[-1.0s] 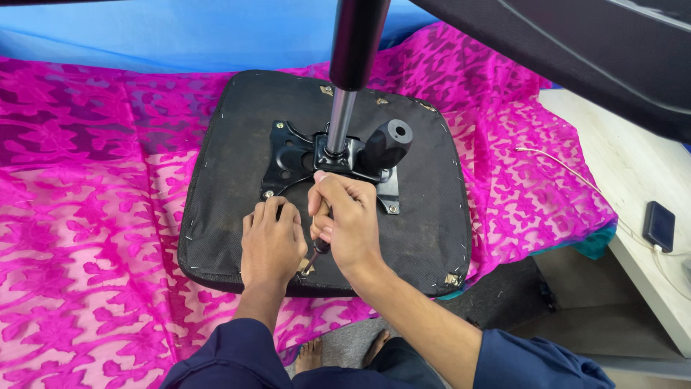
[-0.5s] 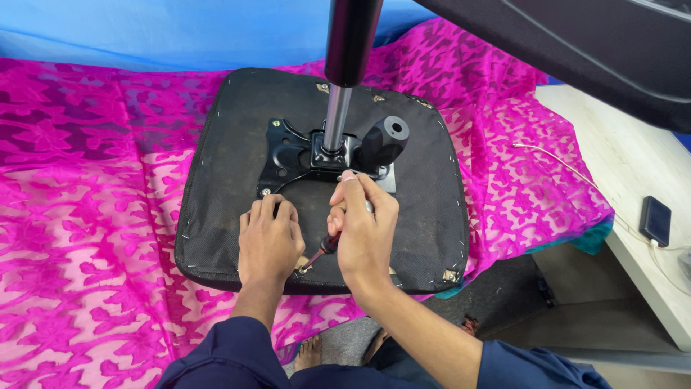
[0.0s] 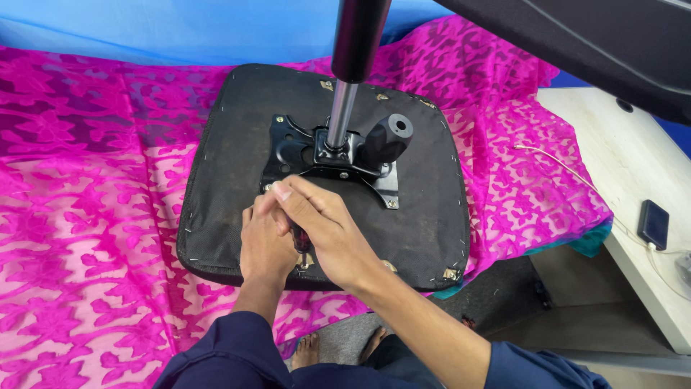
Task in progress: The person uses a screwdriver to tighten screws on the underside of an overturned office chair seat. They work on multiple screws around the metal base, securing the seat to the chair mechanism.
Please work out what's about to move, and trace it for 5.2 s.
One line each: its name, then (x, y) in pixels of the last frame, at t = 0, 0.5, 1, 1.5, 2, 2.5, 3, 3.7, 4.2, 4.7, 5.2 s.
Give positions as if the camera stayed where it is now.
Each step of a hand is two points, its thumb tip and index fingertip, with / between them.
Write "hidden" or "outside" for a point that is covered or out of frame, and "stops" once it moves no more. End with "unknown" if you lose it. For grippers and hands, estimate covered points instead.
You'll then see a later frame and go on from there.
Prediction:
screwdriver with dark red handle: (301, 240) (314, 235) (322, 224) (315, 234) (307, 236) (301, 238) (298, 240) (296, 249) (322, 244) (319, 243) (324, 248)
left hand: (294, 227)/(293, 210) (304, 230)/(296, 209) (302, 225)/(294, 205) (311, 225)/(297, 207) (303, 221)/(298, 205) (301, 224)/(299, 205) (302, 221)/(296, 209) (303, 221)/(295, 212) (292, 220)/(291, 215) (291, 219)/(288, 213) (292, 211)/(289, 204)
right hand: (282, 188)/(267, 215) (305, 224)/(237, 206) (310, 186)/(296, 232) (307, 194)/(296, 240) (303, 197)/(289, 240) (299, 201)/(284, 244) (298, 203)/(283, 246) (297, 217)/(281, 254) (343, 184)/(324, 210) (304, 193)/(290, 165) (319, 180)/(301, 213)

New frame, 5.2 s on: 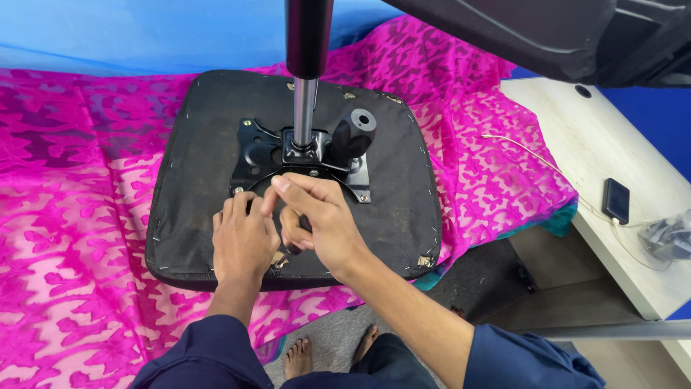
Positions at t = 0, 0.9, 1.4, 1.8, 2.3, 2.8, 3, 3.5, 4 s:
right hand: (283, 177)/(269, 212) (299, 171)/(294, 204) (305, 165)/(300, 198) (298, 169)/(292, 212) (304, 170)/(298, 213) (305, 171)/(301, 212) (307, 168)/(301, 209) (308, 164)/(303, 203) (300, 166)/(296, 207)

